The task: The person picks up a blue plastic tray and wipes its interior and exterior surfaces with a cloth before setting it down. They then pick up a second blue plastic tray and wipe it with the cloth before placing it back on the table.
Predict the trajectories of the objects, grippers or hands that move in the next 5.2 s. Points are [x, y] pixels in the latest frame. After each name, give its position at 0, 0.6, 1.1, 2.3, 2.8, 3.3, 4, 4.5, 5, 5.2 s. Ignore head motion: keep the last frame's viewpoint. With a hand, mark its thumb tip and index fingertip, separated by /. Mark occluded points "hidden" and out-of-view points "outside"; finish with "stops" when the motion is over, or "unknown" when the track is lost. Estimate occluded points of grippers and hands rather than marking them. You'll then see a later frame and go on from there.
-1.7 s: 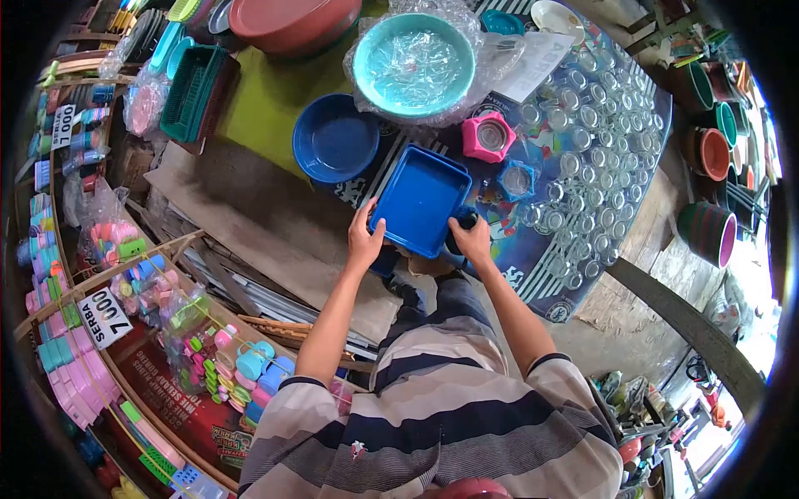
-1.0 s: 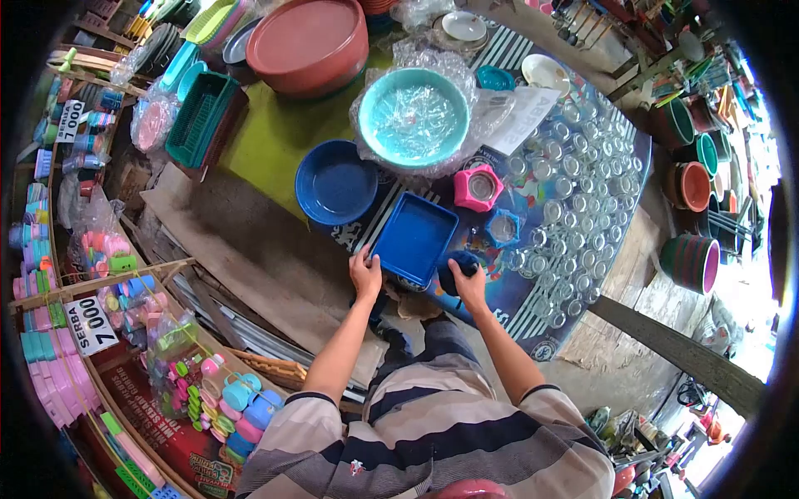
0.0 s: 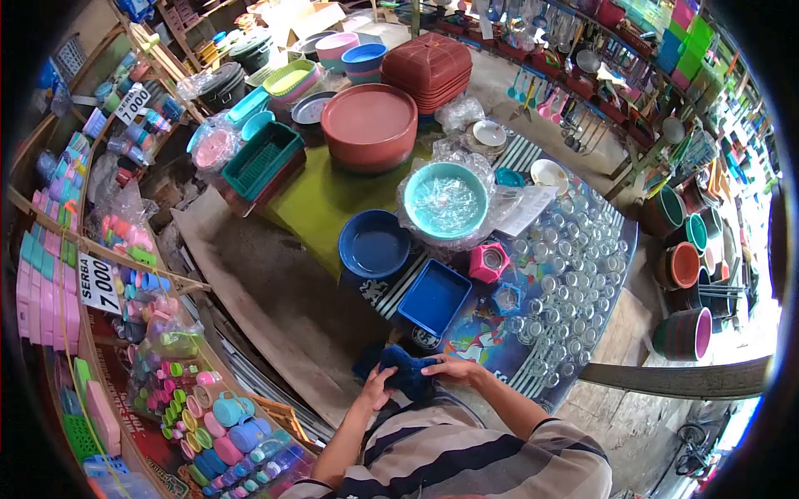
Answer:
blue plastic tray: [367, 363] [367, 363] [367, 363] [364, 361] [359, 371] [365, 393] [365, 390] [369, 404] [395, 424] [401, 435]
dark blue cloth: [407, 372] [387, 387] [367, 388] [381, 348] [373, 358] [382, 367] [390, 343] [395, 358] [393, 390] [419, 383]
left hand: [392, 366]/[394, 357] [386, 374]/[380, 363] [346, 374]/[349, 373] [360, 374]/[360, 373] [343, 380]/[354, 381] [340, 396]/[355, 394] [321, 385]/[338, 368] [321, 400]/[345, 377] [345, 413]/[366, 387] [360, 423]/[383, 399]
right hand: [421, 371]/[411, 366] [383, 388]/[377, 382] [365, 395]/[363, 390] [379, 355]/[386, 343] [373, 363]/[376, 355] [379, 370]/[380, 360] [385, 354]/[395, 331] [386, 371]/[412, 343] [396, 406]/[398, 374] [411, 392]/[428, 364]

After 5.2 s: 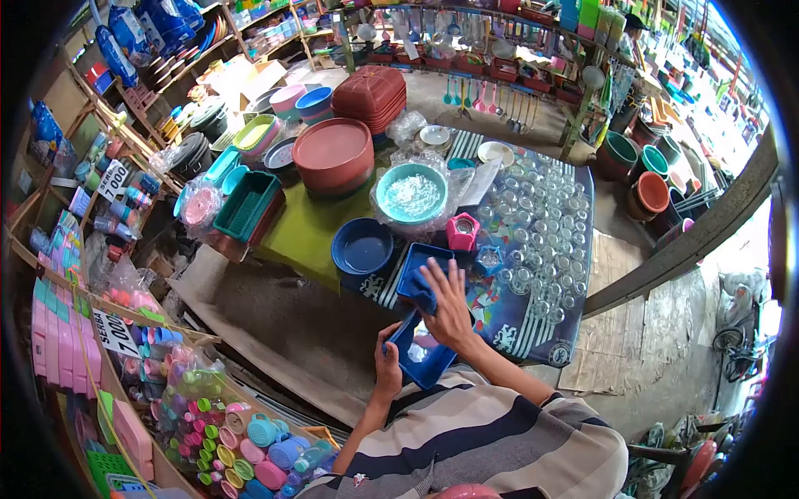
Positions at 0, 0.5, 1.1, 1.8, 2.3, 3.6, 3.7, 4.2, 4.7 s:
blue plastic tray: [424, 346] [434, 305] [426, 307] [411, 306] [398, 313] [397, 346] [385, 327] [410, 319] [387, 339]
dark blue cloth: [423, 291] [387, 318] [384, 320] [396, 366] [398, 362] [403, 304] [405, 310] [381, 351] [419, 347]
left hand: [386, 343]/[401, 326] [367, 334]/[390, 313] [368, 328]/[399, 314] [361, 319]/[387, 316] [344, 322]/[368, 317] [360, 344]/[369, 344] [352, 346]/[362, 341] [373, 369]/[358, 351] [326, 340]/[341, 335]
right hand: [421, 306]/[424, 268] [392, 330]/[383, 299] [390, 336]/[376, 306] [419, 390]/[381, 359] [419, 390]/[388, 361] [403, 320]/[405, 289] [408, 323]/[410, 293] [375, 378]/[371, 351] [436, 371]/[419, 352]

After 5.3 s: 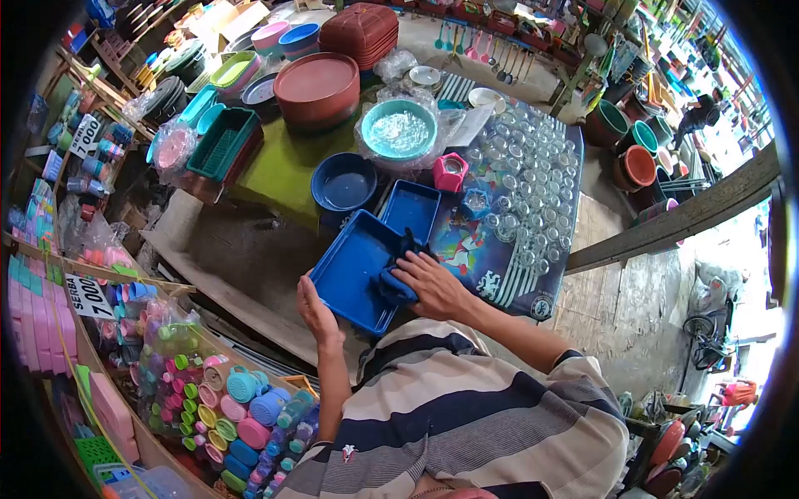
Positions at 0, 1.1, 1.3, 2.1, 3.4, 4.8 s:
blue plastic tray: [362, 271] [403, 288] [394, 267] [390, 236] [346, 250] [347, 260]
dark blue cloth: [399, 274] [445, 237] [431, 223] [372, 281] [370, 312] [390, 251]
left hand: [301, 277]/[316, 267] [356, 262]/[376, 262] [346, 252]/[368, 250] [358, 276]/[361, 262] [288, 271]/[317, 252] [289, 272]/[318, 246]
right hand: [409, 301]/[396, 266] [426, 258]/[425, 239] [426, 238]/[426, 208] [381, 306]/[366, 261] [390, 331]/[354, 303] [394, 274]/[393, 224]

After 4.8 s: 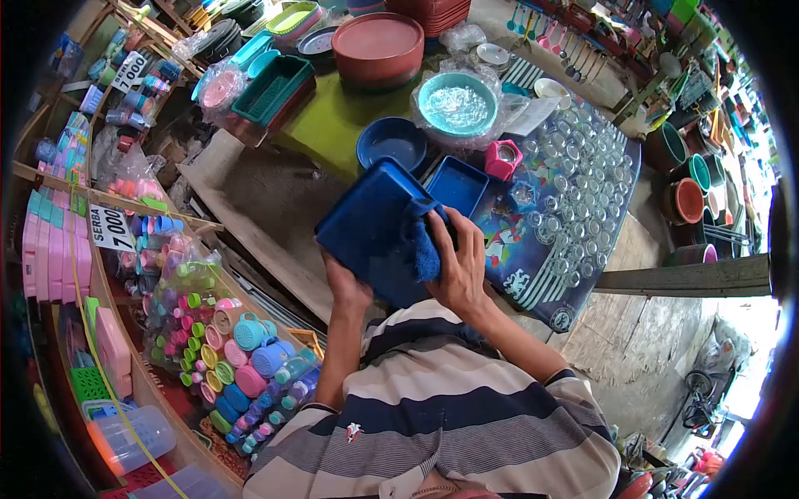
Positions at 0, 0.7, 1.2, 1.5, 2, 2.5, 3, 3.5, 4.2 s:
blue plastic tray: [378, 233] [422, 263] [440, 240] [463, 220] [463, 187] [455, 189] stops
dark blue cloth: [423, 240] [386, 247] [496, 246] [513, 226] [497, 209] [487, 212] [466, 224] [406, 270] [401, 270]
left hand: [312, 238]/[349, 216] [352, 263]/[367, 245] [413, 227]/[407, 239] [447, 208]/[434, 209] [442, 181]/[440, 170] [428, 187]/[426, 180] [421, 209]/[416, 203] [389, 313]/[392, 311] [380, 294]/[382, 296]
right hand: [423, 264]/[432, 213] [400, 270]/[390, 226] [479, 210]/[466, 232] [496, 215]/[490, 227] [488, 200]/[488, 206] [478, 205]/[480, 214] [458, 219]/[460, 222] [402, 269]/[404, 272] [404, 276]/[408, 265]

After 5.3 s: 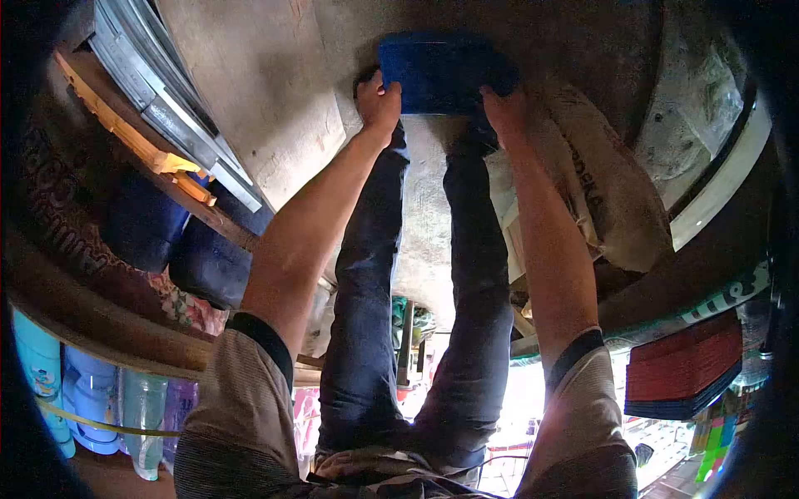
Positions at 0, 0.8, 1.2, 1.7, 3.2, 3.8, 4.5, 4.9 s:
blue plastic tray: [437, 75] [434, 210] [445, 480] hidden hidden hidden hidden hidden
dark blue cloth: [498, 75] [512, 205] [560, 439] hidden hidden hidden hidden hidden
left hand: [400, 88]/[390, 78] [332, 189]/[355, 171] outside/[348, 449] unknown
right hand: [477, 87]/[505, 76] [513, 215]/[525, 188] [565, 452]/[575, 423] unknown

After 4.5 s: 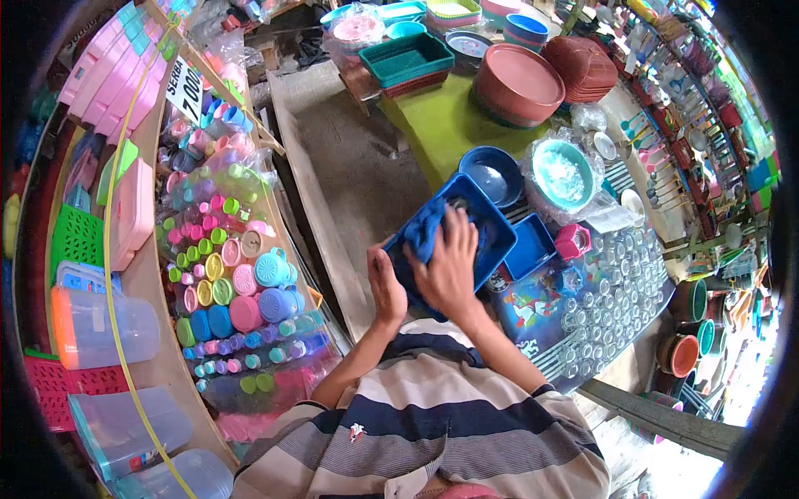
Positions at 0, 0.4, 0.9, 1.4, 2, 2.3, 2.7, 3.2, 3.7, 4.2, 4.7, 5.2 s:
blue plastic tray: [454, 243] [430, 237] [452, 255] [428, 267] [405, 256] [432, 261] [425, 277] [468, 244] [459, 240] [448, 243] [421, 255] [414, 256]
dark blue cloth: [424, 232] [405, 287] [411, 267] [465, 207] [440, 260] [421, 313] [475, 273] [437, 278] [429, 275] [421, 262] [470, 262] [454, 260]
left hand: [376, 250]/[392, 241] [356, 260]/[364, 248] [376, 256]/[394, 255] [369, 260]/[381, 261] [351, 258]/[363, 253] [365, 252]/[373, 241] [365, 241]/[394, 236] [430, 282]/[431, 258] [399, 259]/[424, 247] [399, 253]/[427, 235] [364, 246]/[389, 233] [358, 242]/[388, 230]
right hand: [413, 252]/[438, 217] [407, 320]/[401, 283] [417, 290]/[406, 252] [472, 236]/[476, 188] [444, 291]/[441, 248] [421, 342]/[411, 312] [456, 296]/[453, 273] [427, 315]/[430, 269] [424, 313]/[425, 270] [418, 304]/[424, 250] [470, 285]/[471, 249] [460, 292]/[460, 240]

